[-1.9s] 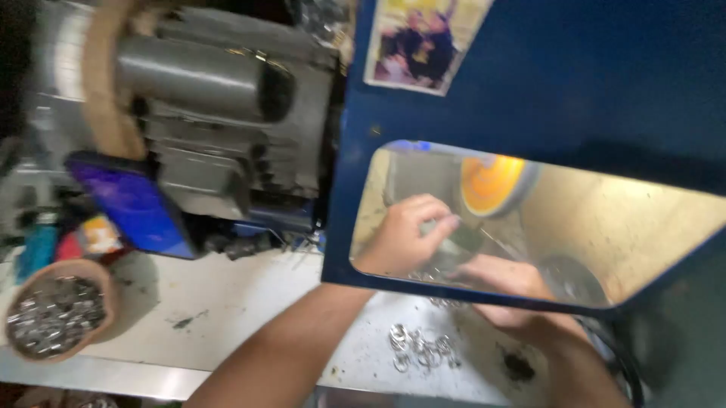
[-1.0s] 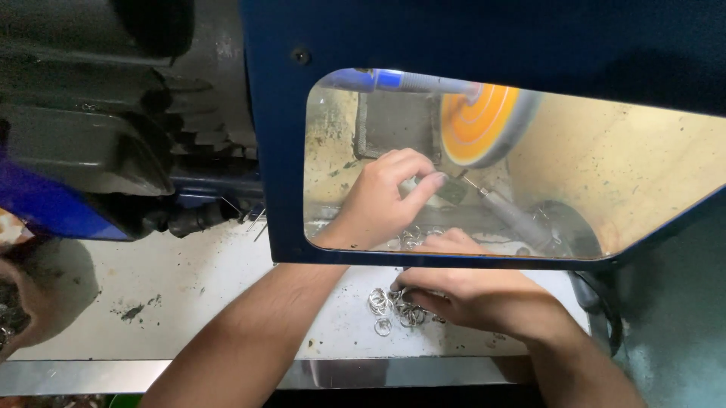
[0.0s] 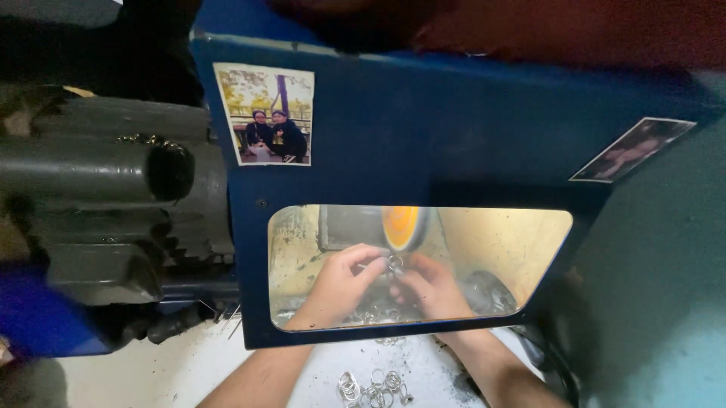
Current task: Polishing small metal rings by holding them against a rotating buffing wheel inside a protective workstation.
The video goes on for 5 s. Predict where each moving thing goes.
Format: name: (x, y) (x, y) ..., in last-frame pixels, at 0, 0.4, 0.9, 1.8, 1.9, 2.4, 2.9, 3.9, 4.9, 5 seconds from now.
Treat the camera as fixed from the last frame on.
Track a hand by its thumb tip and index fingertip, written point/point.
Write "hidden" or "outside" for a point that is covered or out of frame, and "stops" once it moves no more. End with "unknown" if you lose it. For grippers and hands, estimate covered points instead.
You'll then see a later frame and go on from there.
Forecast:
small silver ring: (395, 264) (390, 257) (391, 253) (395, 257) (392, 254) (387, 252) (396, 268) (394, 265) (396, 260) (397, 259)
left hand: (384, 260)/(395, 257) (388, 252)/(399, 259) (386, 248)/(392, 259) (391, 255)/(396, 254) (391, 250)/(393, 254) (387, 250)/(387, 256) (394, 274)/(391, 265) (392, 269)/(387, 263) (393, 258)/(394, 260) (396, 257)/(399, 260)
right hand: (396, 272)/(386, 264) (387, 260)/(384, 257) (391, 257)/(386, 259) (397, 259)/(387, 257) (400, 257)/(389, 257) (394, 254)/(383, 254) (396, 281)/(399, 273) (390, 270)/(398, 264) (391, 276)/(391, 265) (393, 268)/(395, 259)

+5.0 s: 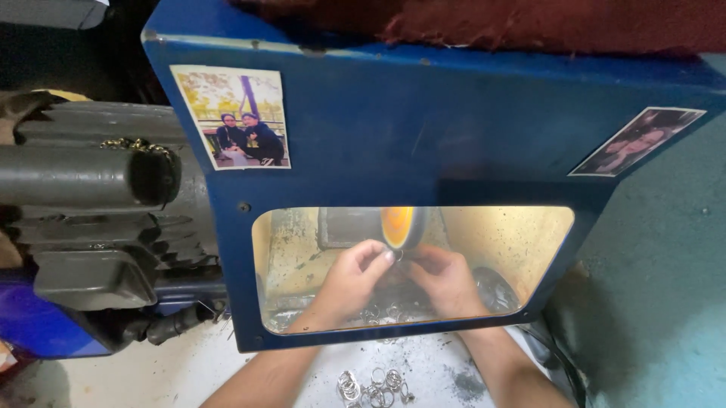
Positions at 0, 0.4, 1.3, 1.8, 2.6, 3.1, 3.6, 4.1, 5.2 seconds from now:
left hand: (395, 254)/(399, 256) (392, 251)/(395, 254) (396, 256)/(397, 256) (402, 262)/(400, 266) (391, 259)/(380, 266) (392, 262)/(390, 260) (389, 250)/(393, 254) (395, 270)/(389, 253) (394, 254)/(396, 253)
right hand: (393, 264)/(395, 255) (392, 260)/(391, 255) (398, 253)/(393, 251) (408, 256)/(401, 251) (397, 253)/(391, 258) (400, 260)/(404, 256) (388, 247)/(387, 252) (384, 264)/(401, 269) (391, 248)/(382, 258)

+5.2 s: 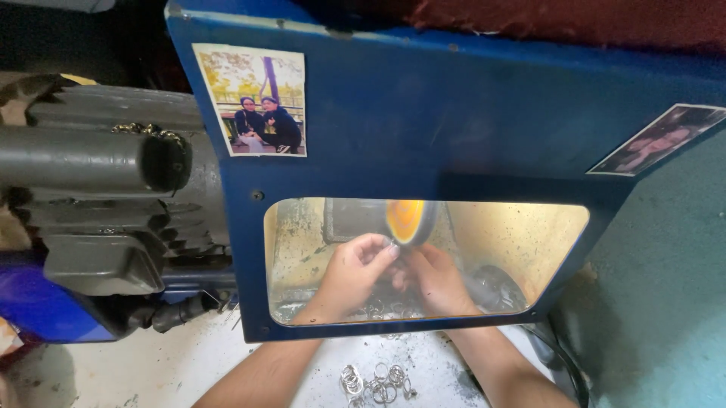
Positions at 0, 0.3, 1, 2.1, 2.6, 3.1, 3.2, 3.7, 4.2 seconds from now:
small silver ring: (396, 245) (395, 245) (402, 250) (394, 240) (374, 238) (368, 230) (369, 230) (378, 234) (392, 251)
green polishing compound bar: hidden hidden hidden hidden (387, 261) (404, 260) (405, 255) (408, 262) hidden
left hand: (403, 252)/(404, 251) (394, 249)/(399, 253) (406, 252)/(415, 250) (401, 250)/(406, 253) (375, 239)/(374, 246) (367, 233)/(368, 241) (366, 232)/(369, 239) (375, 235)/(377, 242) (390, 255)/(391, 261)
right hand: (399, 246)/(389, 255) (400, 250)/(399, 253) (405, 247)/(412, 252) (400, 246)/(397, 247) (399, 268)/(392, 244) (388, 270)/(393, 247) (388, 256)/(393, 241) (394, 265)/(403, 247) (399, 262)/(397, 251)

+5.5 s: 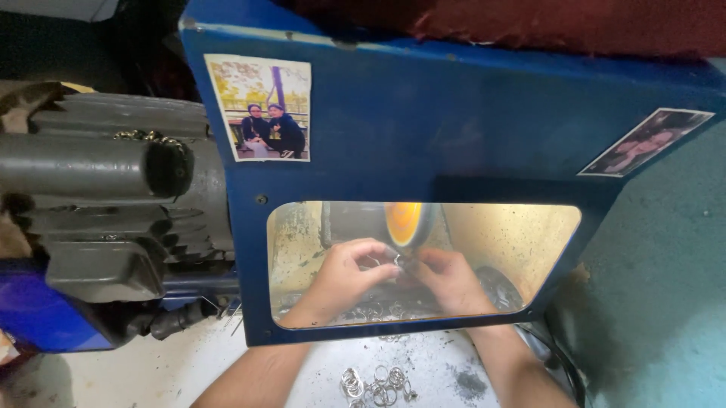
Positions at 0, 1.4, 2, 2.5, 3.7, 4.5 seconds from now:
left hand: (401, 270)/(397, 256) (402, 255)/(399, 249) (398, 265)/(397, 261) (400, 252)/(402, 252) (407, 273)/(402, 276) (403, 259)/(400, 260)
right hand: (400, 263)/(399, 270) (401, 251)/(396, 252) (401, 267)/(400, 262) (401, 258)/(398, 249) (406, 273)/(407, 261) (402, 259)/(393, 262)

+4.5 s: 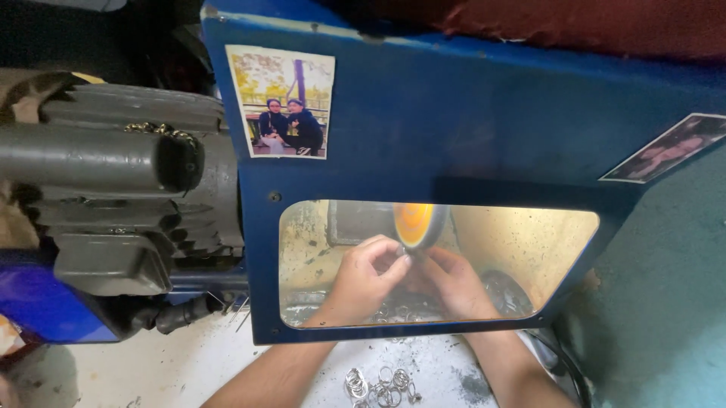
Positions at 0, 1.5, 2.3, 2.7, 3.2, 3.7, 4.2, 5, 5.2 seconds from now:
small silver ring: (406, 252) (408, 264) (413, 267) (410, 263) (400, 248) (406, 252) (408, 253) (406, 264) (411, 259)
right hand: (411, 258)/(400, 260) (406, 276)/(403, 266) (417, 274)/(420, 267) (412, 272)/(410, 262) (401, 253)/(399, 253) (407, 256)/(404, 250) (411, 257)/(412, 256) (405, 275)/(405, 263) (407, 267)/(411, 262)

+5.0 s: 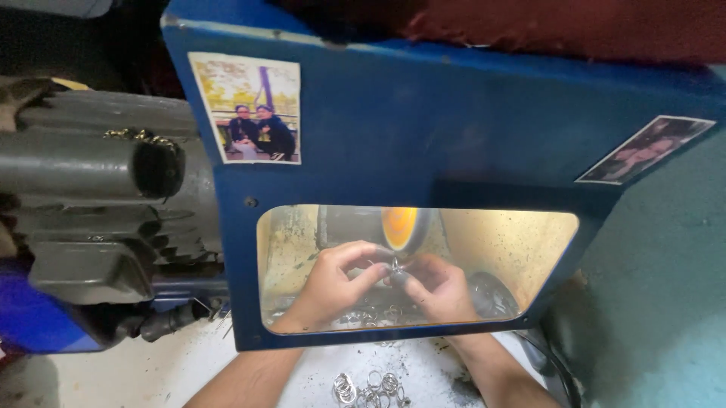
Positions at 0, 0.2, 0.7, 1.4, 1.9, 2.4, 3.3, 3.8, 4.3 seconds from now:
left hand: (388, 267)/(396, 259) (394, 266)/(397, 260) (394, 260)/(397, 255) (398, 267)/(404, 260) (398, 271)/(402, 269) (399, 267)/(402, 264) (404, 276)/(397, 275) (401, 281)/(396, 266) (404, 267)/(401, 263)
right hand: (394, 276)/(395, 265) (396, 269)/(401, 264) (400, 263)/(406, 261) (405, 268)/(409, 262) (406, 276)/(411, 271) (408, 272)/(437, 269) (411, 292)/(414, 297) (404, 280)/(404, 274) (403, 263)/(408, 266)

